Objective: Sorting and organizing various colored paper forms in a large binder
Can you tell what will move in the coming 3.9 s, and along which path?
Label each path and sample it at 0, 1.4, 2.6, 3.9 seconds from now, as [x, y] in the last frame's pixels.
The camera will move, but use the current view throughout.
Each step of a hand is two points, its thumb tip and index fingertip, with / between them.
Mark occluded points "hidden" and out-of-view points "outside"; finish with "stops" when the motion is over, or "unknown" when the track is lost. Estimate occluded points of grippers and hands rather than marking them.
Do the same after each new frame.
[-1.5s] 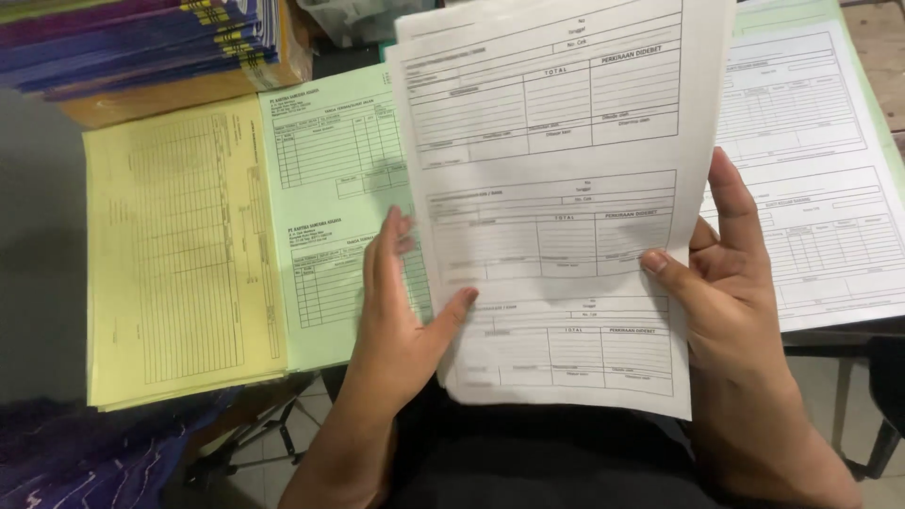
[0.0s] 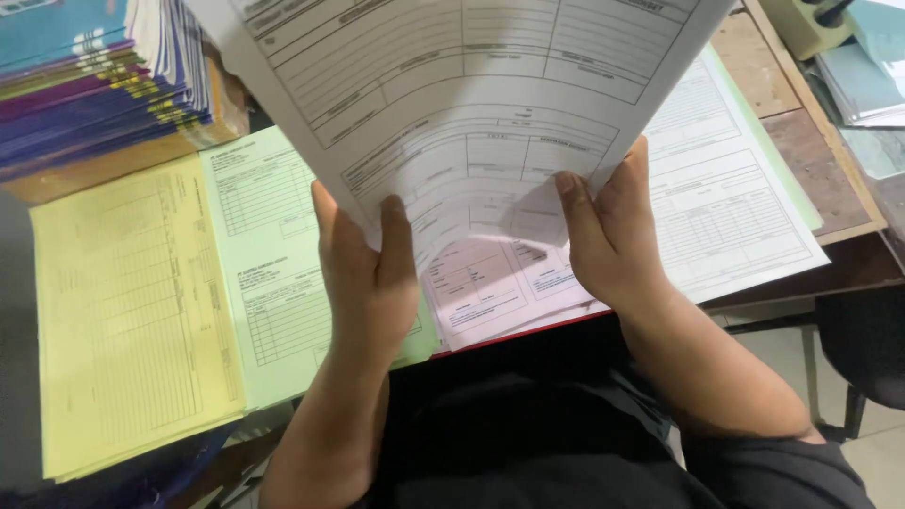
stack of white printed forms: [481, 99] hidden hidden [824, 235]
left hand: [388, 200]/[362, 159] [456, 299]/[458, 277] [453, 297]/[457, 278] [459, 304]/[460, 288]

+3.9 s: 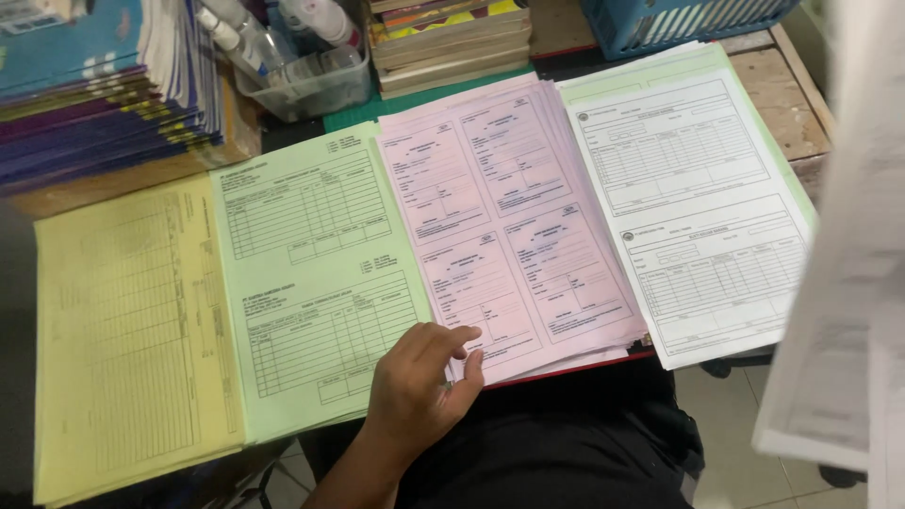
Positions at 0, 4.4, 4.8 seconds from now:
stack of white printed forms: [851, 283] outside outside
left hand: [474, 351]/[476, 336] outside outside

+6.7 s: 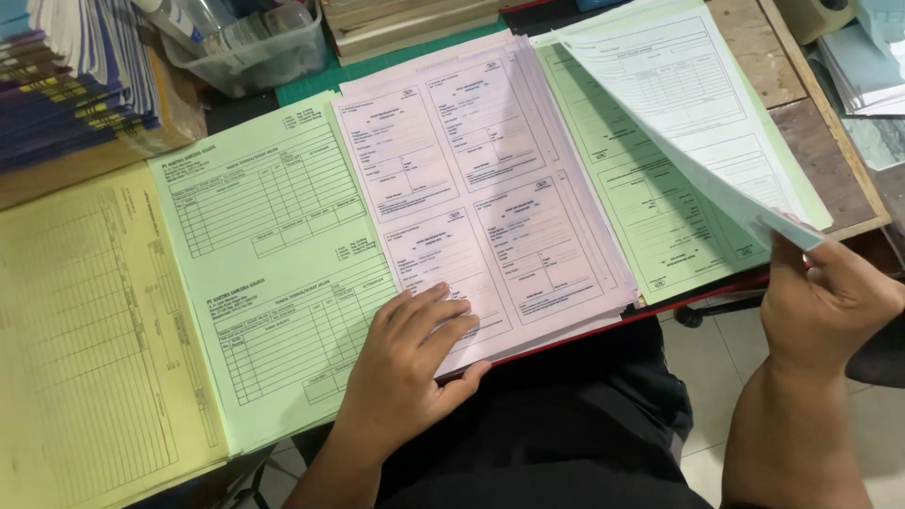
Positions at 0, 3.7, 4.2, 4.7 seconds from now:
white form with two tables: [693, 124] hidden outside hidden

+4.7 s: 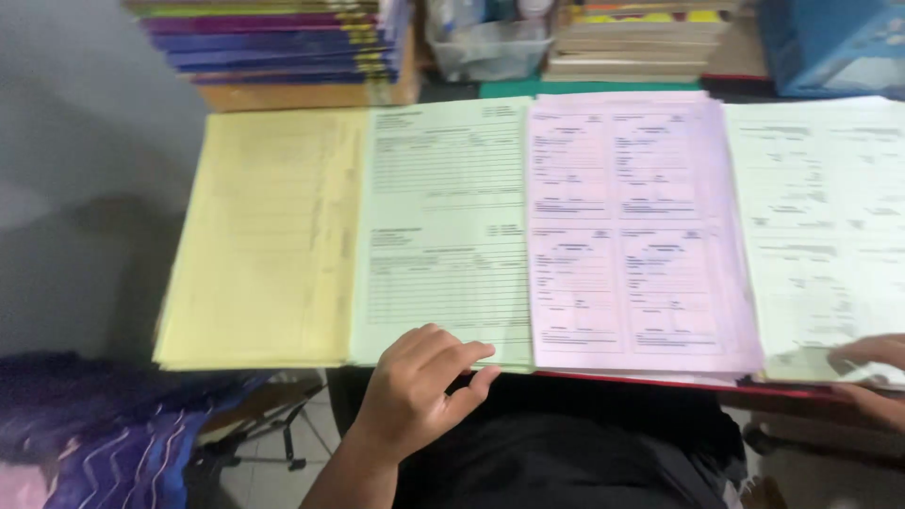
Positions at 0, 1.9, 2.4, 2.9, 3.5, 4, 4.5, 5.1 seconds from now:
green four-panel form: [831, 238] [622, 232] [604, 250] [585, 270] [457, 241] [457, 237] [455, 268] [390, 222]
left hand: [495, 367]/[487, 355] [455, 318]/[446, 287] [456, 367]/[471, 317] [469, 337]/[482, 339] [409, 333]/[404, 309] [403, 334]/[399, 312] [443, 382]/[420, 370] [410, 315]/[438, 285]
right hand: [839, 389]/[835, 356] [712, 319]/[696, 324] unknown

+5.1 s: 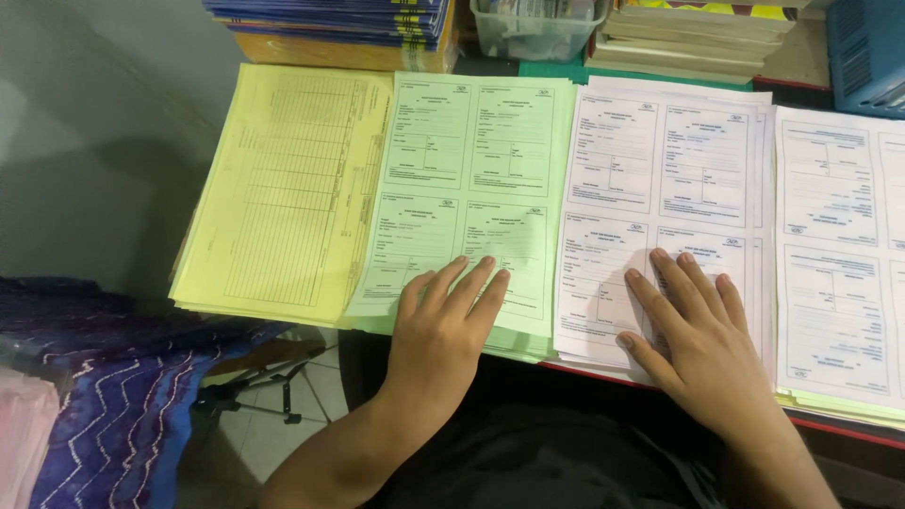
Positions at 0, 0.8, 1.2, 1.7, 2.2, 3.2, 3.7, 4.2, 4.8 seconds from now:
pink four-panel form: [858, 252] [858, 252] [858, 252] [858, 252] [858, 252] [893, 260] [891, 268] outside outside
left hand: [465, 300]/[502, 276] [606, 383]/[575, 262] [604, 367]/[581, 266] [603, 367]/[580, 265] [606, 365]/[581, 266] [607, 376]/[581, 264] [607, 373]/[582, 264] stops
right hand: [626, 340]/[632, 272] [703, 218]/[706, 155] [686, 115]/[684, 72] [676, 105]/[668, 87] [720, 155]/[711, 112] [860, 397]/[847, 379] [890, 390]/[889, 378] [865, 370]/[903, 367] [838, 411]/[829, 375]

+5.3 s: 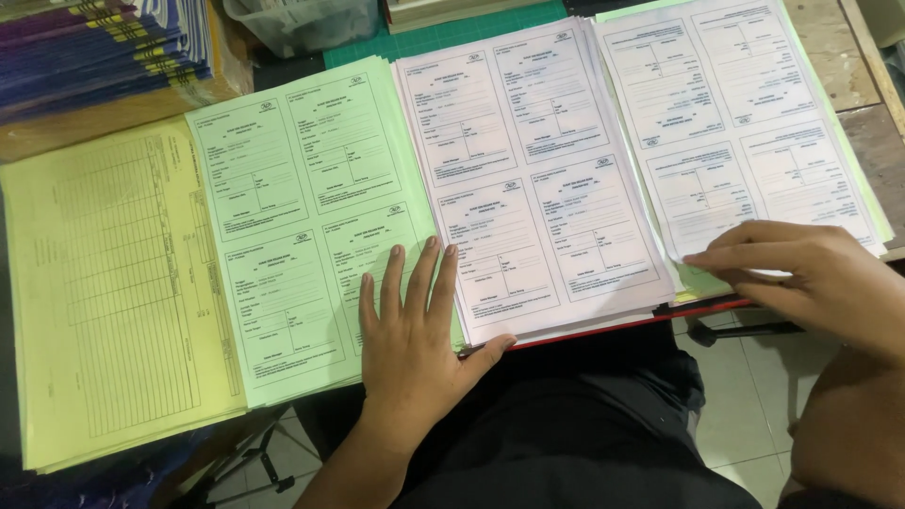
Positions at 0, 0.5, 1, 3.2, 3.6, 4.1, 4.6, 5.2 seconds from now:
pink four-panel form: [734, 137] [729, 141] [729, 139] [666, 157] [600, 166] [521, 178] [521, 179] [524, 172]
left hand: [514, 340]/[449, 248] [514, 340]/[450, 248] [513, 339]/[450, 249] [511, 347]/[431, 247] [512, 356]/[429, 247] [505, 345]/[463, 267] stops
right hand: [731, 280]/[689, 260] [725, 285]/[706, 265] [722, 303]/[685, 276] [860, 79]/[880, 56] [719, 52]/[714, 19] [600, 61]/[571, 28] [569, 83]/[572, 38] [723, 302]/[710, 275]

